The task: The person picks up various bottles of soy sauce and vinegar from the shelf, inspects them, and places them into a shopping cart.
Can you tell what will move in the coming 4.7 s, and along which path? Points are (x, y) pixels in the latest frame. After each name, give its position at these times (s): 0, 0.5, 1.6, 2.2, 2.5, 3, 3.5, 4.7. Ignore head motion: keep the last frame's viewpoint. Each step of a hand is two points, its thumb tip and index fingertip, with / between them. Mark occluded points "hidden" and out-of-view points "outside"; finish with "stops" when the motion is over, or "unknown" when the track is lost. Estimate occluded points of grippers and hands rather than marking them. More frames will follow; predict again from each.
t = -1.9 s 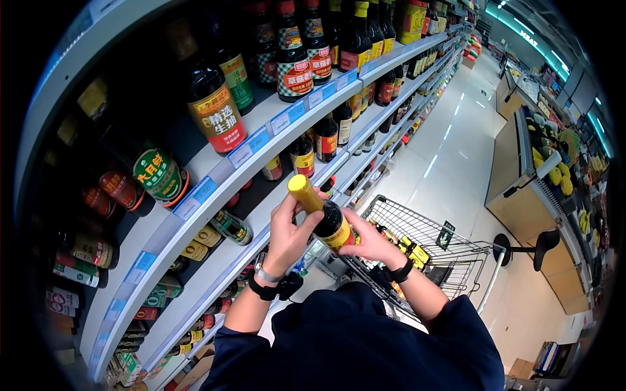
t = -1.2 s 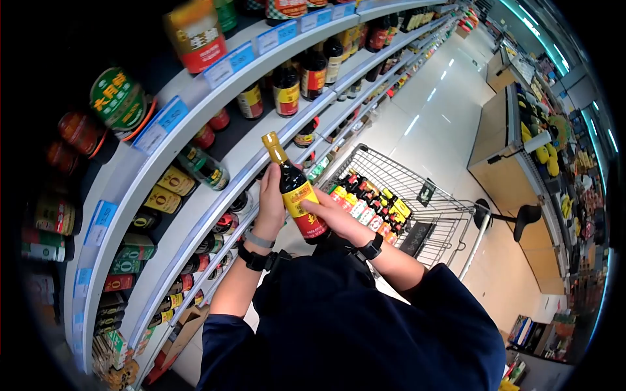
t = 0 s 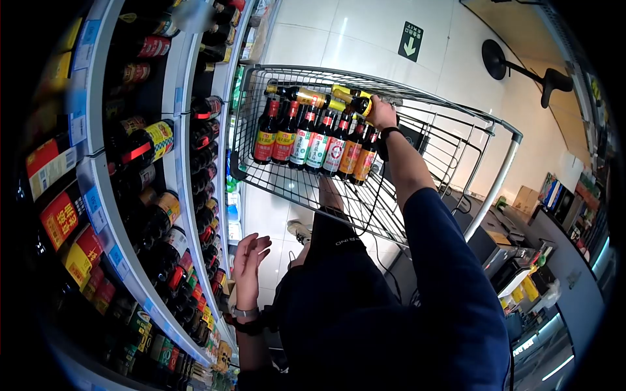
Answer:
soy sauce bottle with yellow cap and yellow-red label: (83, 256) (83, 256) (83, 256) (75, 263) (100, 302) (176, 277) (250, 160) (300, 86)
left hand: (255, 246)/(256, 231) (250, 246)/(252, 232) (196, 295)/(190, 283) (179, 341)/(170, 334) (170, 347)/(152, 342) (197, 309)/(183, 286) (235, 259)/(230, 238) (253, 258)/(253, 249)
right hand: (365, 114)/(373, 98) (367, 112)/(369, 102) (270, 155)/(271, 132) (86, 291)/(64, 265) (108, 325)/(90, 307) (164, 301)/(167, 267) (258, 179)/(253, 139) (303, 93)/(305, 76)

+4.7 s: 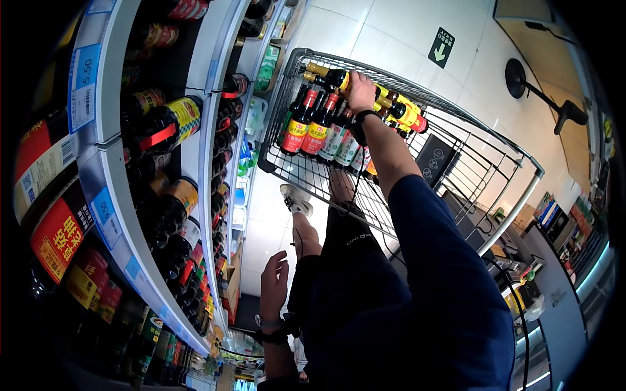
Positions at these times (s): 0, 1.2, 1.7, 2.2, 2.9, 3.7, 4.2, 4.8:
soy sauce bottle with yellow cap and yellow-red label: (344, 81) (368, 13) stops
dark soy sauce bottle with orange cap and red label: (54, 239) (54, 239) (54, 239) (54, 239) (54, 239) (54, 239) (63, 247) outside
wire shopping cart: (396, 147) (396, 147) (400, 167) (399, 162) (408, 127) (426, 76) (431, 68) (416, 68)
left hand: (286, 261)/(284, 251) outside outside outside (300, 385)/(292, 383) (209, 354)/(161, 357) (36, 258)/(54, 259) outside
right hand: (344, 87)/(351, 71) (391, 159)/(387, 147) (394, 250)/(396, 239) (390, 242)/(391, 230) (403, 210)/(408, 205) (419, 167)/(421, 150) (429, 153)/(426, 143) (313, 242)/(275, 181)

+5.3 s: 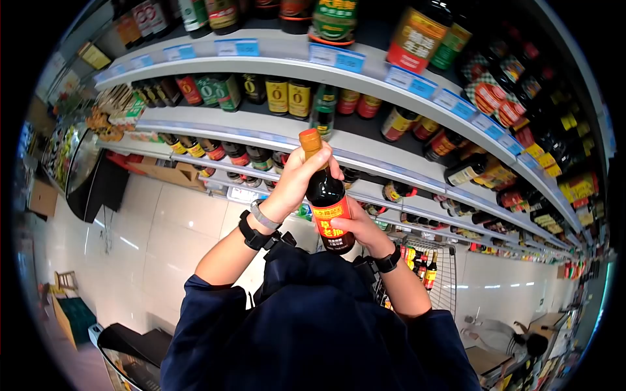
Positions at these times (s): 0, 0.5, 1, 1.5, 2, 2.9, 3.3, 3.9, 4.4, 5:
dark soy sauce bottle with orange cap and red label: (329, 205) (310, 224) (401, 252) (399, 307) (382, 323) (378, 322) (378, 317) (394, 314) stops
wire shopping cart: (421, 276) (421, 276) (421, 276) (421, 276) (421, 276) (421, 276) (421, 276) (421, 276) (421, 276) (427, 311)
left hand: (327, 145)/(330, 154) (282, 175)/(295, 184) (391, 229)/(387, 209) (380, 268)/(379, 261) (362, 288)/(360, 285) (371, 294)/(371, 290) (374, 298)/(376, 294) (441, 346)/(436, 337) outside (358, 377)/(370, 364)
right hand: (328, 220)/(317, 195) (309, 229)/(301, 209) (407, 254)/(408, 243) (414, 298)/(407, 302) (396, 311)/(390, 313) (393, 311)/(390, 318) (396, 304)/(394, 310) (404, 312)/(400, 316) (399, 298)/(411, 292) (393, 307)/(395, 306)

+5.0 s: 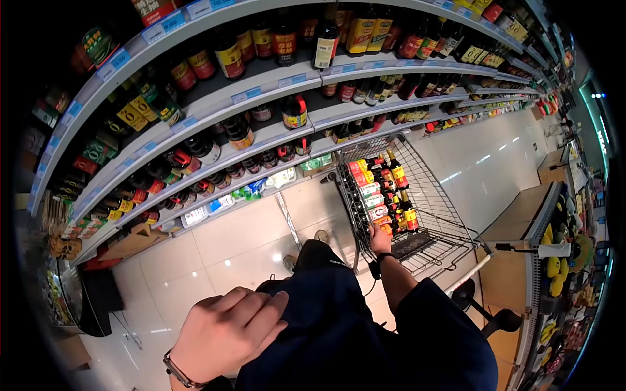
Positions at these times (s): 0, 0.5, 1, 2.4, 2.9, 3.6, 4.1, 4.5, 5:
amber cooking wine bottle with yellow label: (360, 31) (360, 31) (360, 31) (369, 32) (433, 51) (431, 92) (456, 119) (461, 149) (430, 194)
wire shopping cart: (403, 207) (420, 201) (440, 186) (455, 176) stops
left hand: (278, 324)/(277, 301) (299, 265)/(293, 246) (409, 163)/(398, 150) (381, 29)/(362, 21) (432, 69)/(440, 45) (428, 112)/(420, 100) (451, 138)/(443, 122) (458, 155)/(455, 135) (437, 164)/(433, 151)
right hand: (370, 224)/(374, 222) (388, 222)/(392, 223) (416, 213)/(418, 216) (439, 183)/(439, 179) (443, 104)/(440, 86) (431, 94)/(427, 90) (458, 116)/(464, 116) (466, 139)/(464, 144) (430, 184)/(442, 190)

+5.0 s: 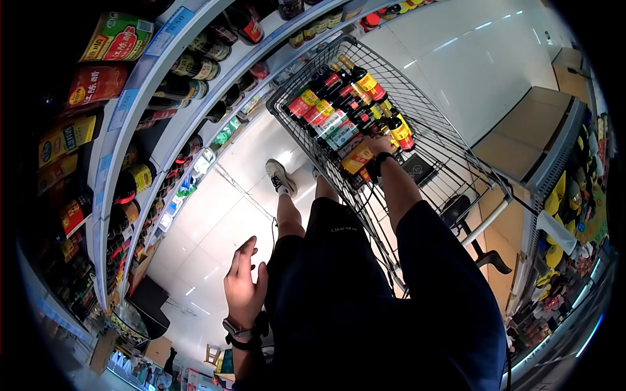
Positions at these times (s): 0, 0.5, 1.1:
left hand: (261, 261)/(253, 236) (278, 261)/(272, 238) (251, 263)/(244, 240)
right hand: (363, 134)/(389, 134) (359, 138)/(381, 141) (354, 119)/(364, 115)

